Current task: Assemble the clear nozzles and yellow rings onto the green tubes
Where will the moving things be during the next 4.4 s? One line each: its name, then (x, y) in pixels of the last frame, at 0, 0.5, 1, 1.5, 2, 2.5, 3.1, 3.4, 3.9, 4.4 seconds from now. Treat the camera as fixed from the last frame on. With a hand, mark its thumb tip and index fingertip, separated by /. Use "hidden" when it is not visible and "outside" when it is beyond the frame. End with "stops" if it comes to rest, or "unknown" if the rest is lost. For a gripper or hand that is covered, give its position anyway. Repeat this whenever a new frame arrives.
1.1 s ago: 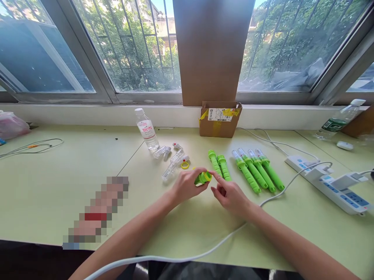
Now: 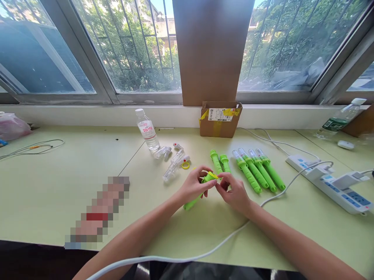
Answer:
green plastic tube: (198, 195) (195, 196) (195, 196) (195, 196) (195, 196) (195, 196) (204, 182) (207, 180) stops
left hand: (218, 181)/(213, 174) (216, 178)/(213, 177) (216, 179)/(213, 178) (216, 180)/(214, 178) (217, 180)/(213, 177) (217, 180)/(212, 177) (211, 183)/(207, 175) (209, 184)/(207, 175) (209, 185)/(211, 175) (212, 183)/(212, 172)

